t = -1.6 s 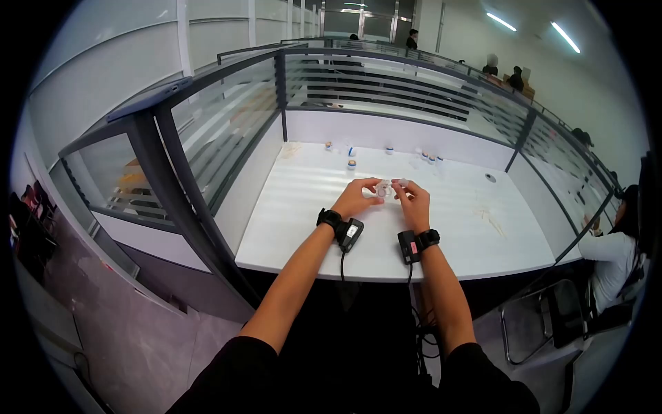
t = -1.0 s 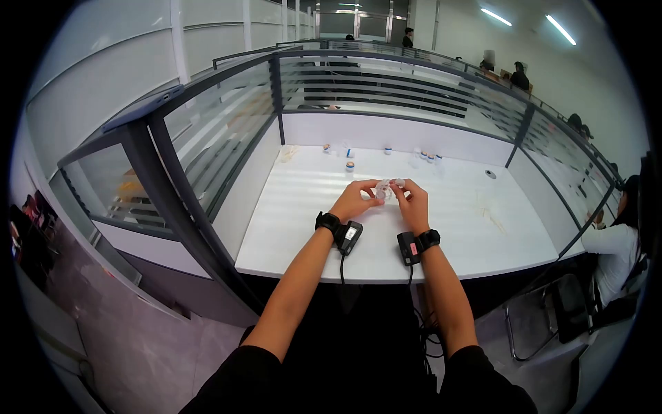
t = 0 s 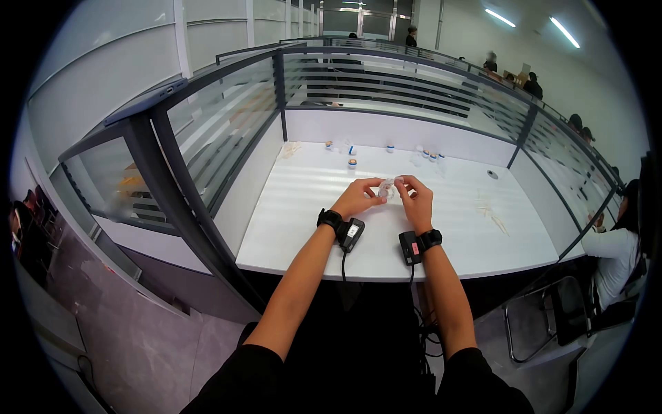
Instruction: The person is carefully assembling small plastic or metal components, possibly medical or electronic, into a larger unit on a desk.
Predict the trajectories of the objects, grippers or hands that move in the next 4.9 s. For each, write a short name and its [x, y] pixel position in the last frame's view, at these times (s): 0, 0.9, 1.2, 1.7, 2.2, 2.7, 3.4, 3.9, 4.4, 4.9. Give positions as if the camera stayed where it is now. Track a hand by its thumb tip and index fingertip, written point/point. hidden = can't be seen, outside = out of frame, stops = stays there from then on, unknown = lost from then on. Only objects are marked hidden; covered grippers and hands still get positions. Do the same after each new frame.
right hand: [397, 182]/[397, 179] [399, 181]/[399, 180] [397, 182]/[397, 181] [397, 184]/[397, 182] [396, 183]/[397, 182] [396, 184]/[397, 184] [399, 184]/[401, 180] [437, 189]/[447, 175] [478, 208]/[506, 194] [470, 202]/[482, 189]

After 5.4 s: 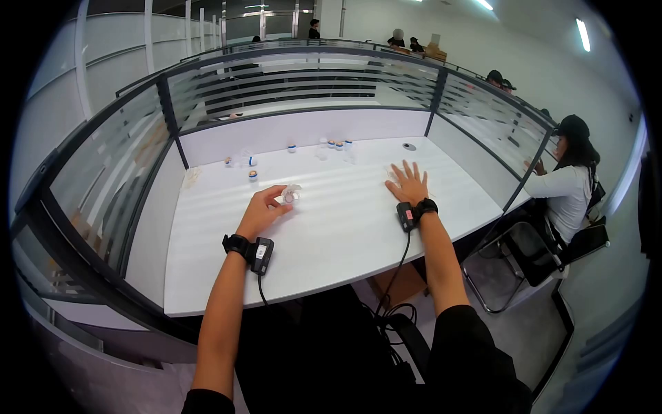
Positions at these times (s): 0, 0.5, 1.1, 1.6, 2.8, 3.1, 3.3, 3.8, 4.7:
bunch of loose wooden toothpicks: [404, 180] [404, 178] [399, 172] hidden hidden [343, 201] [339, 201] [336, 204] [322, 204]
left hand: [291, 210]/[290, 190] [292, 210]/[291, 190] [293, 209]/[292, 191] [294, 210]/[290, 190] [285, 195]/[280, 193] [287, 197]/[283, 194] [287, 196]/[283, 193] [283, 188]/[281, 190] [281, 193]/[276, 183]
right hand: [387, 183]/[395, 164] [388, 178]/[401, 166] [389, 166]/[396, 153] [385, 175]/[382, 165] [314, 206]/[312, 188] [316, 205]/[315, 188] [316, 204]/[315, 188] [315, 201]/[319, 186] [311, 200]/[303, 195]

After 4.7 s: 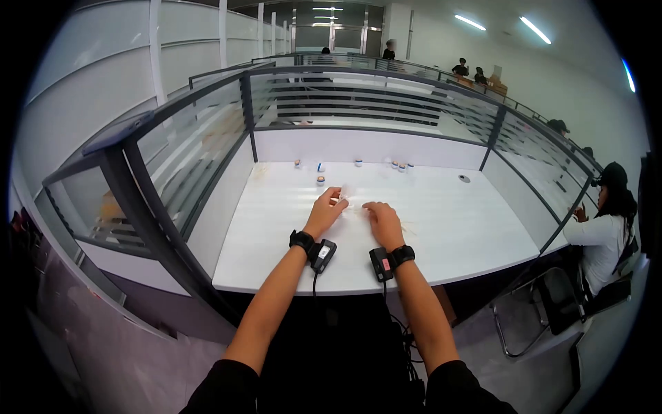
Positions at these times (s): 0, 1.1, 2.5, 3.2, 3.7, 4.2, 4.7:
single wooden toothpick: hidden [371, 202] [338, 189] stops
right hand: [371, 213]/[365, 207] [374, 204]/[376, 203] [369, 207]/[370, 195] [360, 218]/[361, 196] [357, 217]/[361, 198] stops

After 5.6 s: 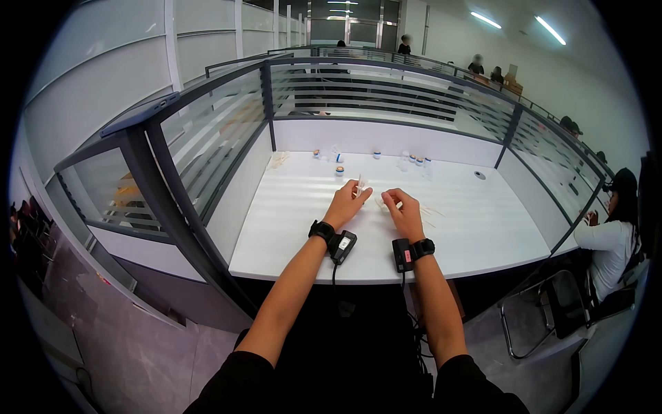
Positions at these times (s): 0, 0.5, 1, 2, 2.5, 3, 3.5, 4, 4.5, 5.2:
clear flip-lid toothpick container: [361, 189] [361, 190] [361, 190] [361, 189] [361, 189] [362, 189] [361, 190] [341, 180] [344, 168] [353, 175]
left hand: [370, 189]/[364, 188] [371, 190]/[364, 188] [371, 190]/[364, 189] [370, 190]/[363, 189] [371, 190]/[363, 188] [371, 190]/[363, 189] [372, 190]/[363, 189] [355, 182]/[340, 176] [358, 181]/[344, 167] [364, 187]/[350, 173]

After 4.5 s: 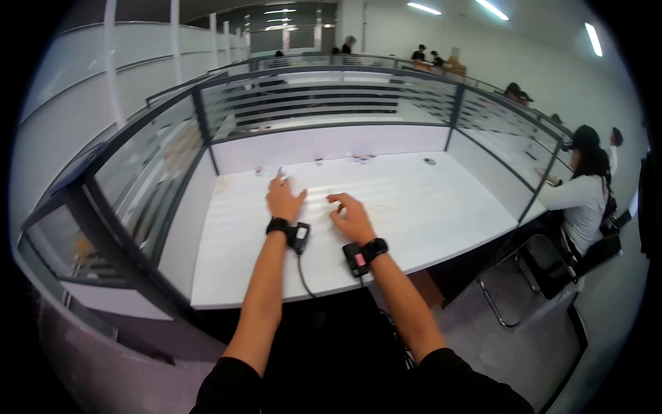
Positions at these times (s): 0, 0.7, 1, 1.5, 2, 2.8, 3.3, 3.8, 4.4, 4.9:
clear flip-lid toothpick container: [287, 181] [297, 187] [293, 184] [304, 205] [288, 200] stops
filled toothpick container with blue band: hidden hidden [287, 183] hidden hidden [303, 191] stops
left hand: [302, 192]/[287, 180] [309, 197]/[294, 184] [309, 196]/[292, 181] [314, 217]/[313, 202] [302, 202]/[304, 205] [294, 198]/[288, 202] [298, 205]/[290, 201] stops
right hand: [331, 213]/[329, 199] [332, 212]/[330, 198] [332, 213]/[330, 200] [334, 209]/[333, 195] [334, 200]/[332, 191] [335, 199]/[334, 191] stops

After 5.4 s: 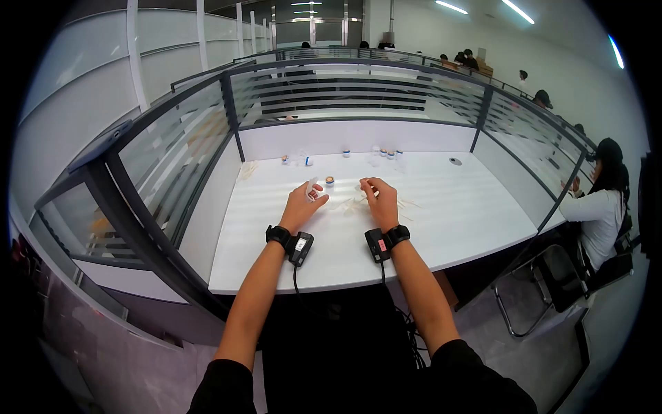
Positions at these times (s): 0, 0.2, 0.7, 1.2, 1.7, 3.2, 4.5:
left hand: [328, 198]/[320, 193] [328, 198]/[320, 193] [331, 197]/[320, 193] [331, 196]/[321, 193] [326, 196]/[320, 183] [326, 193]/[319, 182] [332, 200]/[329, 183]

